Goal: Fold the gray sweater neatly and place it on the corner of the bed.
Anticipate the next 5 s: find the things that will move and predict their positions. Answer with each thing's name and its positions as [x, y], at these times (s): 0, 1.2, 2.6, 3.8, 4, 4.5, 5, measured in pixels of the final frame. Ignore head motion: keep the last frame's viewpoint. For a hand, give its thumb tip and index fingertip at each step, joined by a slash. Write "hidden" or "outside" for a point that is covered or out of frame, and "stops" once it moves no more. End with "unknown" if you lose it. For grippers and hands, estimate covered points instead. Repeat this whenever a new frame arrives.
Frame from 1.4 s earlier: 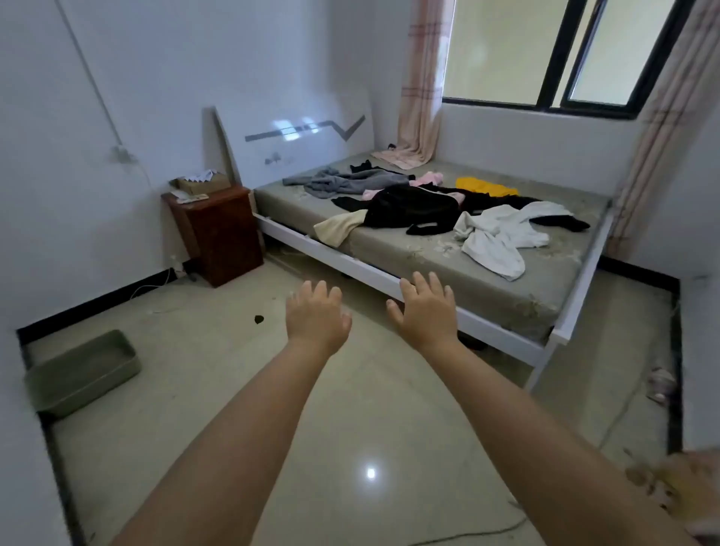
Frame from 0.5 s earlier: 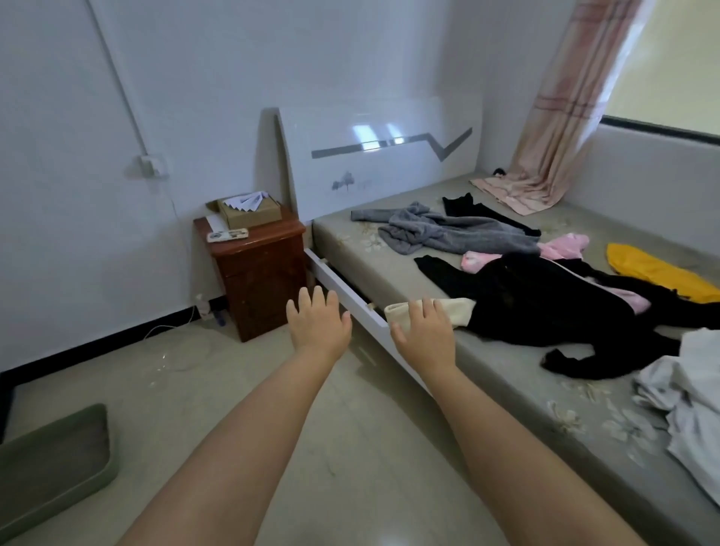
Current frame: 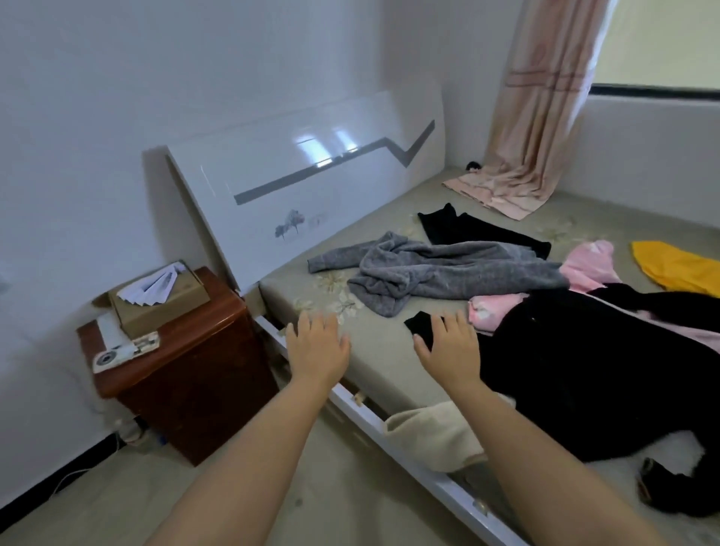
gray hooded sweater: [439, 270] [411, 263] [423, 278] [411, 275] [386, 272] [380, 277] [375, 280]
left hand: [346, 330]/[331, 308] [385, 260]/[390, 249] [350, 299]/[356, 303] [346, 279]/[347, 279] [330, 261]/[328, 261] [328, 286]/[327, 283] [331, 281]/[329, 281]
right hand: [417, 341]/[436, 320] [390, 312]/[389, 303] [390, 314]/[392, 314] [391, 267]/[388, 268] [395, 267]/[394, 266] [366, 291]/[369, 286] [382, 283]/[378, 286]

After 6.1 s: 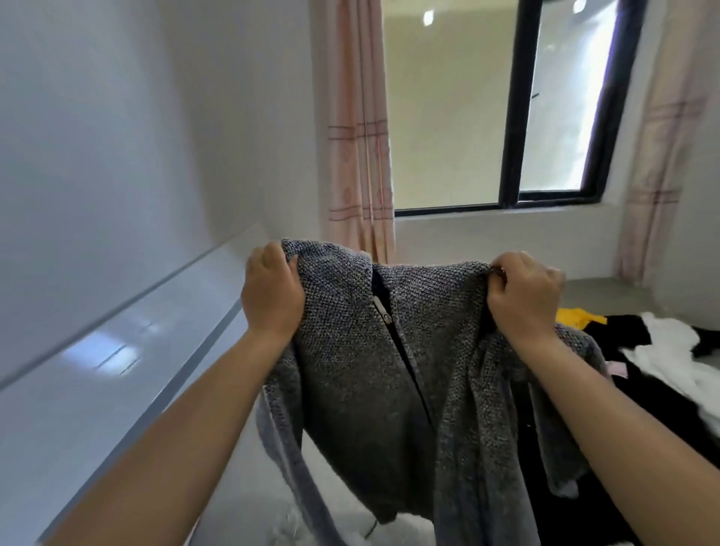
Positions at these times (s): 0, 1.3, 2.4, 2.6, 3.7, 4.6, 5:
gray hooded sweater: [411, 383] [392, 521] [400, 477] [401, 473] [418, 472] [401, 464] [375, 449]
left hand: [289, 253]/[276, 247] [343, 459]/[337, 460] [361, 481]/[362, 454] [352, 475]/[359, 452] [392, 533]/[379, 507] [278, 523]/[272, 525] [263, 486]/[261, 467]
right hand: [500, 269]/[494, 269] [395, 459]/[402, 465] [435, 451]/[447, 424] [451, 452]/[455, 450] [461, 525]/[462, 509] [391, 522]/[390, 519] outside

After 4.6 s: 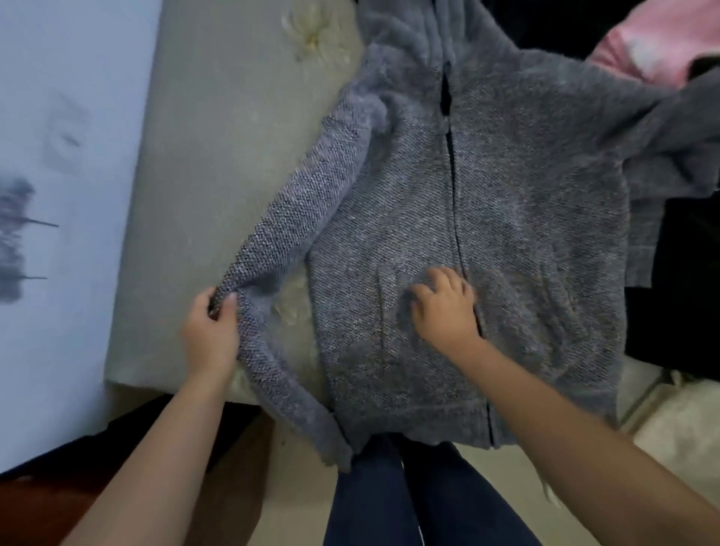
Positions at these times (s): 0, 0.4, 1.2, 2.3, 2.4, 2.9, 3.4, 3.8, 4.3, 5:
gray hooded sweater: [456, 225] [415, 210] [443, 226] [466, 205] [465, 216] [461, 210] [424, 174] [421, 179] [432, 193] [431, 189]
left hand: [228, 294]/[223, 288] [185, 246]/[166, 215] [346, 184]/[342, 182] [325, 230]/[332, 208] [322, 221]/[332, 200] [369, 144]/[371, 148] [255, 75]/[257, 89] [270, 100]/[266, 81] [289, 204]/[306, 167] [335, 153]/[325, 115]
right hand: [414, 298]/[412, 285] [303, 337]/[313, 315] [520, 232]/[520, 231] [552, 215]/[537, 195] [536, 233]/[520, 218] [499, 157]/[495, 157] [440, 82]/[439, 89] [452, 109]/[446, 97] [505, 195]/[506, 156] [541, 130]/[545, 94]

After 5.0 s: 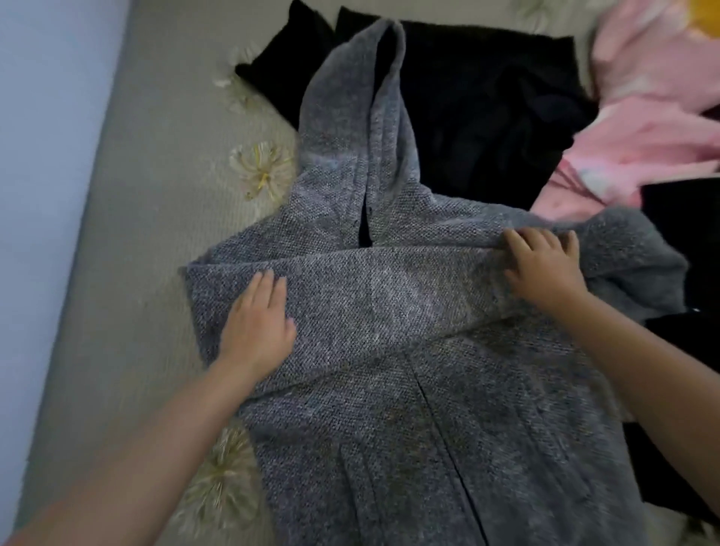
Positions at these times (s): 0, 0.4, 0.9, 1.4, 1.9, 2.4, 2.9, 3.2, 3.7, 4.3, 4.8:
gray hooded sweater: [405, 338] [413, 334] [453, 323] [443, 354] [394, 356] [398, 350] [405, 337] [407, 335] [412, 341] [414, 338] [408, 327]
left hand: [294, 309]/[280, 267] [359, 317]/[338, 275] [456, 323]/[434, 281] [308, 291]/[272, 258] [280, 372]/[258, 322] [305, 352]/[293, 324] [308, 285]/[299, 297] [274, 311]/[244, 286] [335, 332]/[319, 296] [259, 301]/[251, 296] [305, 294]/[280, 258]
right hand: [513, 265]/[510, 227] [573, 254]/[574, 236] [681, 295]/[678, 290] [491, 251]/[465, 241] [487, 311]/[464, 271] [515, 244]/[501, 237] [530, 181]/[528, 171] [502, 287]/[528, 240] [573, 310]/[552, 263] [479, 249]/[480, 207] [510, 232]/[512, 204]

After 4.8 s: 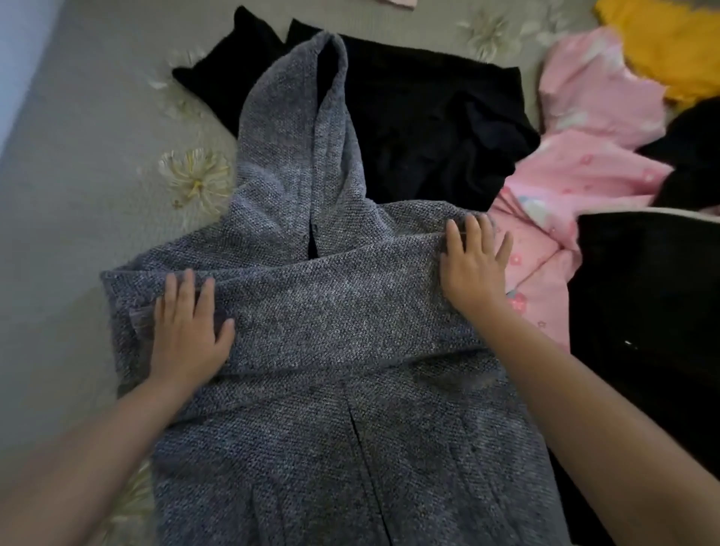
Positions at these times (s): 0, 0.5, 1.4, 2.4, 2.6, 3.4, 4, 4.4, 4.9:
gray hooded sweater: [338, 355] [322, 344] [308, 297] [345, 413] [343, 414] [351, 424] [358, 445] [370, 539] outside
left hand: [226, 316]/[201, 275] [225, 263]/[184, 234] [225, 244]/[195, 217] [295, 367]/[299, 357] [261, 339]/[262, 316] [312, 418]/[294, 369] outside outside outside
right hand: [447, 257]/[451, 228] [396, 230]/[403, 214] [310, 176]/[313, 171] [350, 313]/[359, 324] [394, 316]/[404, 300] [366, 417]/[367, 370] outside outside outside

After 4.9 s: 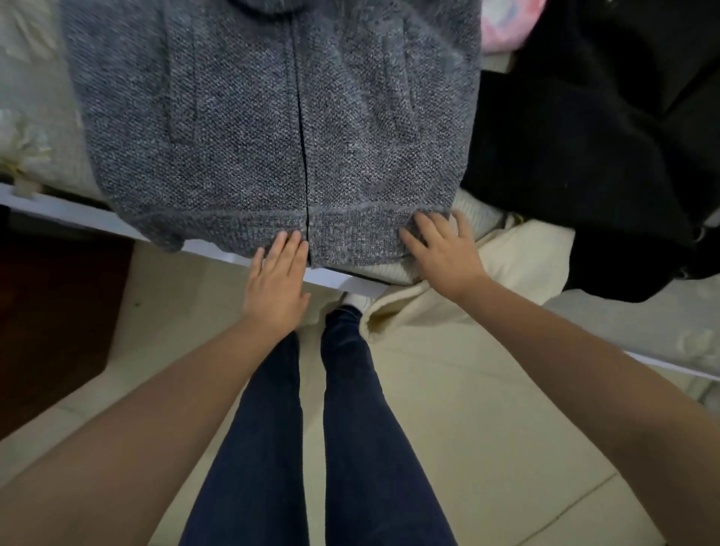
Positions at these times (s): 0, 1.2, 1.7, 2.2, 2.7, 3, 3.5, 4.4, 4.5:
gray hooded sweater: [287, 113] [293, 83] [292, 62] [280, 78] [236, 70] [253, 18] outside outside outside
left hand: [307, 284]/[299, 229] [328, 266]/[305, 219] [264, 255]/[265, 218] [171, 264]/[199, 232] [130, 280]/[123, 285] [75, 44]/[70, 56] outside outside outside
right hand: [433, 259]/[422, 242] [412, 263]/[414, 250] [452, 210]/[458, 208] [426, 257]/[417, 247] [408, 290]/[401, 277] [448, 44]/[446, 48] outside outside outside

